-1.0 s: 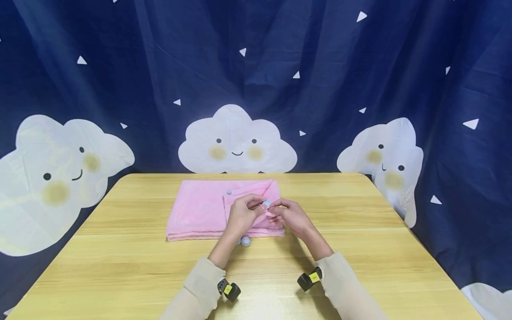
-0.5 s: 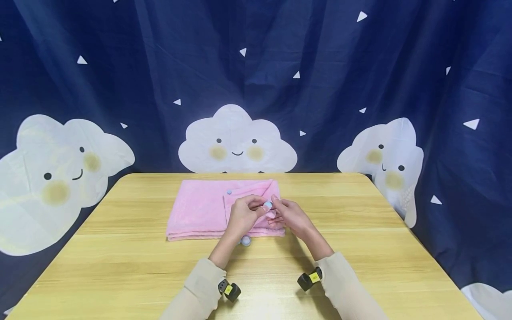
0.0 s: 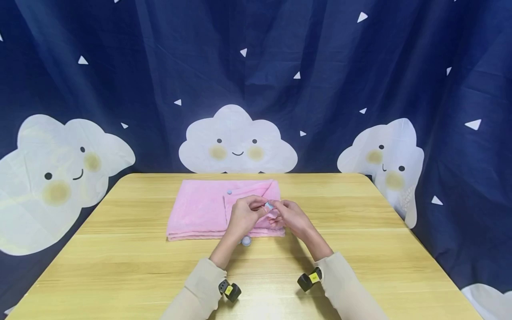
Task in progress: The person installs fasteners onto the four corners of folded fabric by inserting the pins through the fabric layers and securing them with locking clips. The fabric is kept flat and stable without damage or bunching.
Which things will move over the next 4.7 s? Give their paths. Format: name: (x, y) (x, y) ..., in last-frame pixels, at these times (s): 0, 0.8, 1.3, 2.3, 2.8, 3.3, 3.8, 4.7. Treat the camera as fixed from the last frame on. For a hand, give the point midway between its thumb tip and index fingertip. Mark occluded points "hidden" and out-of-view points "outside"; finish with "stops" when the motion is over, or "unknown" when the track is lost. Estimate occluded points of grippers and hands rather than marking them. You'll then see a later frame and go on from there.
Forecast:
light blue fastener cap: (269, 206) (270, 208) (270, 208) (246, 191) (236, 187) stops
left hand: (267, 206) (268, 209) (265, 217) (242, 197) (232, 193) (228, 192) (254, 203) (255, 233)

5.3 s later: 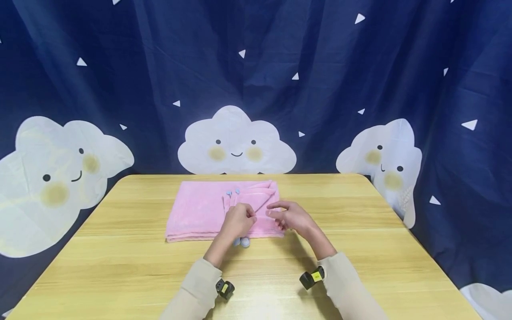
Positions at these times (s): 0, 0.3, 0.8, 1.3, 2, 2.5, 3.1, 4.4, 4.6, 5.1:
left hand: (255, 220) (253, 219) (258, 221) (264, 219) (262, 217) (260, 215) (259, 215) (260, 210) stops
right hand: (267, 212) (272, 221) (275, 215) (273, 213) (278, 208) (295, 222) (298, 226) (271, 215) stops

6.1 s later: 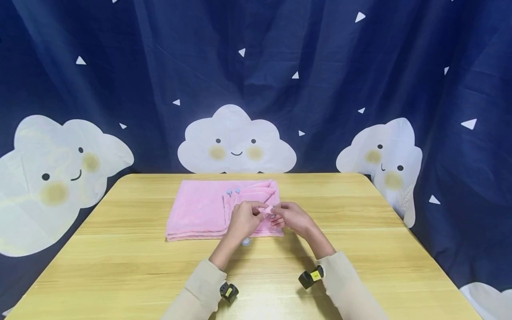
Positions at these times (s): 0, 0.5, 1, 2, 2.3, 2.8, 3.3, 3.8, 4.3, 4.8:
light blue fastener cap: (246, 241) (246, 241) (246, 241) (246, 241) (246, 241) (246, 241) (250, 232) (253, 223) (256, 214) (255, 208)
left hand: (265, 212) (264, 213) (266, 214) (266, 217) (266, 216) (252, 231) (248, 244) (248, 242) (258, 218) (262, 208)

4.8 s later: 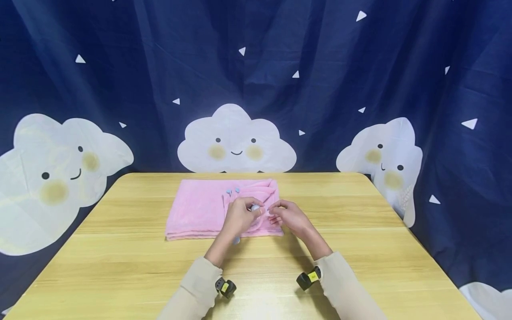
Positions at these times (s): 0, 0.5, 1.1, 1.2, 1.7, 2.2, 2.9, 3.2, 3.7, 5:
light blue fastener cap: (255, 208) (259, 206) (262, 207) (263, 207) (265, 206) (267, 209) (269, 210) (269, 209) (267, 206) (242, 188)
left hand: (262, 208) (258, 204) (261, 205) (261, 206) (263, 206) (265, 208) (267, 210) (266, 217) (264, 218) (237, 192)
right hand: (269, 212) (267, 213) (267, 213) (267, 213) (268, 213) (267, 209) (267, 210) (268, 208) (267, 209) (274, 198)

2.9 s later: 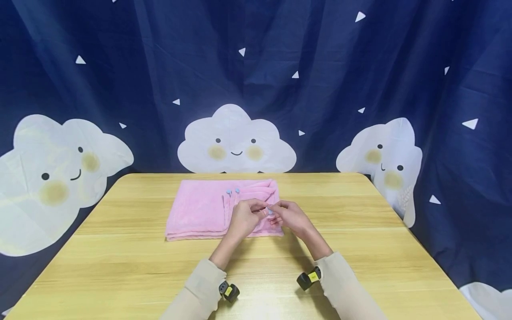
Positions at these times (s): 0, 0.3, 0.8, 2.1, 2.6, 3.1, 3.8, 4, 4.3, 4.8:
light blue fastener cap: (269, 211) (269, 209) (267, 206) (242, 188) stops
left hand: (267, 210) (266, 217) (264, 218) (237, 192) (234, 190) (247, 199) (248, 235) (248, 232) (245, 223) (254, 222)
right hand: (267, 210) (268, 208) (267, 209) (274, 198) (274, 201) (273, 202) (272, 207) (271, 208) (265, 216) (274, 219)

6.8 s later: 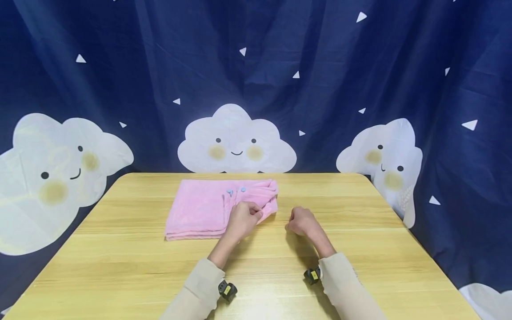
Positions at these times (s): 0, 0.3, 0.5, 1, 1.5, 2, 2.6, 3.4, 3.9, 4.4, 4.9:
small fastener pin: (287, 228) hidden hidden hidden hidden (275, 220) (274, 219) (274, 218) stops
right hand: (288, 228) (289, 228) (287, 223) (281, 218) (278, 219) (272, 217) (270, 214) (271, 216) (271, 214) stops

